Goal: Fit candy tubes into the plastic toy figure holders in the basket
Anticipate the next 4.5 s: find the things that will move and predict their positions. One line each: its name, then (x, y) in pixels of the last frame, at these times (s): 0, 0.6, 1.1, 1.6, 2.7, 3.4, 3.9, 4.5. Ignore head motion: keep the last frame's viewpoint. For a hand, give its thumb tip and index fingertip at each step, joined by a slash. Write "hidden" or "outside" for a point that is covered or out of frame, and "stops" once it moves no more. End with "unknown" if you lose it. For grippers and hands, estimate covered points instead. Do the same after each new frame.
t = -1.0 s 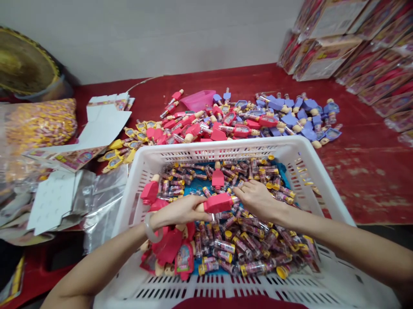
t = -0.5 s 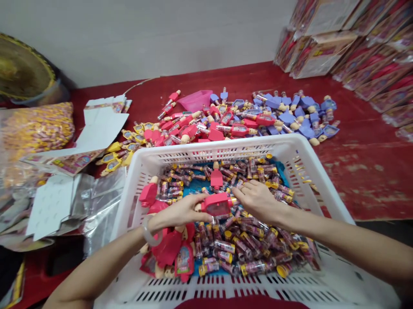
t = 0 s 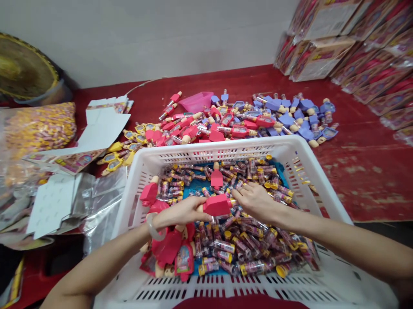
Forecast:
pink popsicle-shaped toy holder: (216, 205) (218, 205) (220, 208) (219, 209) (220, 211) (217, 208) (218, 208) (222, 213)
clear candy tube with yellow cap: (234, 203) (237, 206) (239, 207) (239, 210) (240, 213) (236, 204) (237, 203) (241, 216)
left hand: (211, 218)/(213, 205) (208, 208)/(216, 199) (208, 210)/(217, 202) (206, 208)/(214, 201) (207, 208)/(218, 199) (214, 221)/(218, 208) (211, 216)/(219, 203) (208, 209)/(218, 201)
right hand: (243, 201)/(236, 199) (241, 210)/(237, 208) (241, 212)/(237, 209) (240, 215)/(239, 215) (236, 219)/(235, 216) (239, 197)/(235, 196) (241, 203)/(237, 202) (239, 222)/(239, 220)

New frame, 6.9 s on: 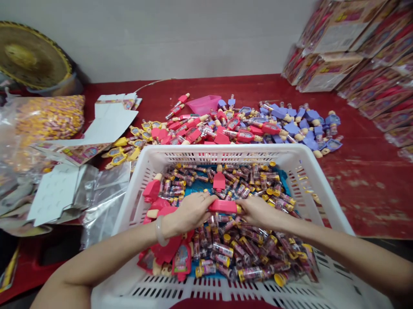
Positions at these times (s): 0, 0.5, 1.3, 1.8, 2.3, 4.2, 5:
pink popsicle-shaped toy holder: (222, 206) (222, 205) (222, 218) (222, 211) (220, 203) (210, 211) (211, 215)
left hand: (213, 211)/(216, 203) (216, 214)/(218, 199) (216, 226)/(218, 209) (214, 219)/(216, 207) (214, 211)/(215, 204) (206, 220)/(211, 212) (198, 222)/(208, 206)
right hand: (240, 213)/(240, 213) (245, 206)/(241, 205) (243, 215)/(241, 215) (244, 212)/(239, 208) (245, 206)/(242, 211) (242, 207)/(241, 210) (240, 216)/(232, 207)

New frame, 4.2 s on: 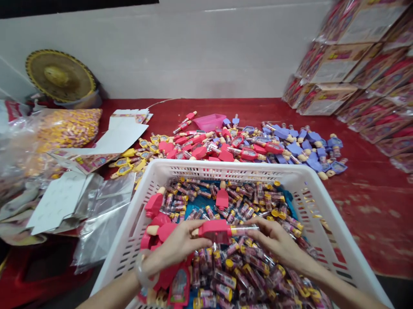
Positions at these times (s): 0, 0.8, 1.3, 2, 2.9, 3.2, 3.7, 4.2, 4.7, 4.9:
pink popsicle-shaped toy holder: (214, 230) (214, 235) (217, 242) (223, 256) (222, 250) (221, 258) (225, 261) (225, 257) (225, 244) (224, 245)
clear candy tube with yellow cap: (244, 230) (240, 234) (241, 245) (248, 261) (247, 252) (248, 258) (250, 266) (250, 263) (250, 248) (249, 247)
left hand: (209, 240)/(214, 231) (200, 241)/(211, 225) (203, 245)/(215, 233) (208, 252)/(221, 242) (210, 251)/(223, 239) (211, 260)/(222, 249) (211, 262)/(224, 246) (210, 251)/(223, 242) (207, 248)/(217, 237) (209, 256)/(219, 237)
right hand: (247, 228)/(246, 231) (245, 239)/(236, 227) (245, 249)/(238, 240) (249, 274)/(244, 268) (251, 259)/(240, 254) (244, 266)/(240, 266) (249, 278)/(242, 274) (257, 273)/(248, 273) (258, 254)/(249, 253) (258, 251)/(249, 250)

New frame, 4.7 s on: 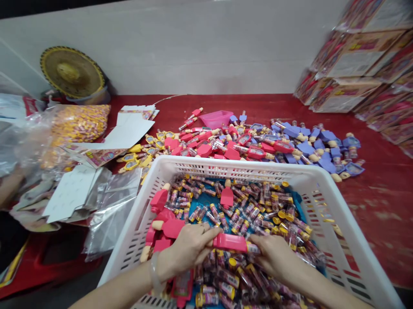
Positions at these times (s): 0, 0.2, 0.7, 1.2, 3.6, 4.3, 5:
pink popsicle-shaped toy holder: (228, 243) (227, 244) (228, 251) (227, 253) (228, 254) (233, 260) (234, 272)
left hand: (210, 246)/(221, 236) (213, 254)/(222, 236) (219, 259)/(229, 242) (218, 232)/(217, 268) (222, 238)/(223, 276) (227, 246)/(229, 280) (233, 266)/(234, 282)
right hand: (262, 255)/(253, 253) (263, 252)/(253, 250) (262, 258)/(253, 254) (260, 243)/(248, 237) (259, 242)/(247, 236) (259, 236)/(250, 229) (256, 242)/(246, 236)

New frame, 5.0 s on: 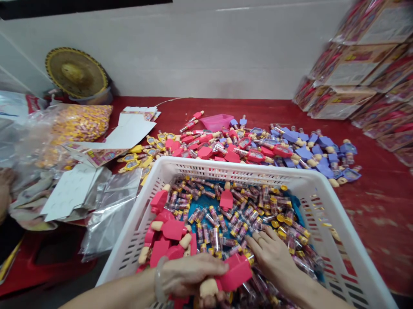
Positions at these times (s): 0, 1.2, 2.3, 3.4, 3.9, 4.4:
pink popsicle-shaped toy holder: (233, 274) hidden (230, 255) (230, 252) (229, 254) (225, 261)
clear candy tube with yellow cap: (252, 258) (254, 248) (252, 250) (254, 249) (251, 251) (249, 259)
right hand: (255, 245)/(246, 239) (261, 244)/(250, 238) (260, 248)/(251, 242) (261, 240)/(250, 236) (260, 246)/(250, 242) (259, 255)/(250, 253)

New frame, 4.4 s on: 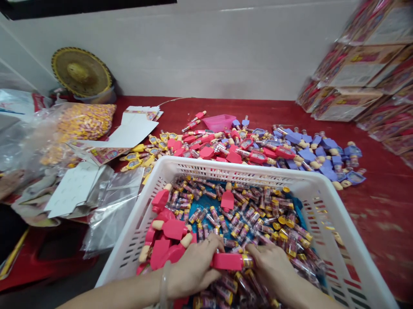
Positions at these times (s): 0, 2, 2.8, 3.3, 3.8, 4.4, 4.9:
clear candy tube with yellow cap: (249, 261) (255, 255) (250, 266) (253, 257) (253, 257) (253, 257) (252, 262)
right hand: (260, 257)/(251, 255) (262, 254)/(252, 245) (261, 265)/(252, 261) (262, 255)/(252, 248) (260, 249)/(251, 243) (259, 248)/(250, 240) (256, 247)/(246, 238)

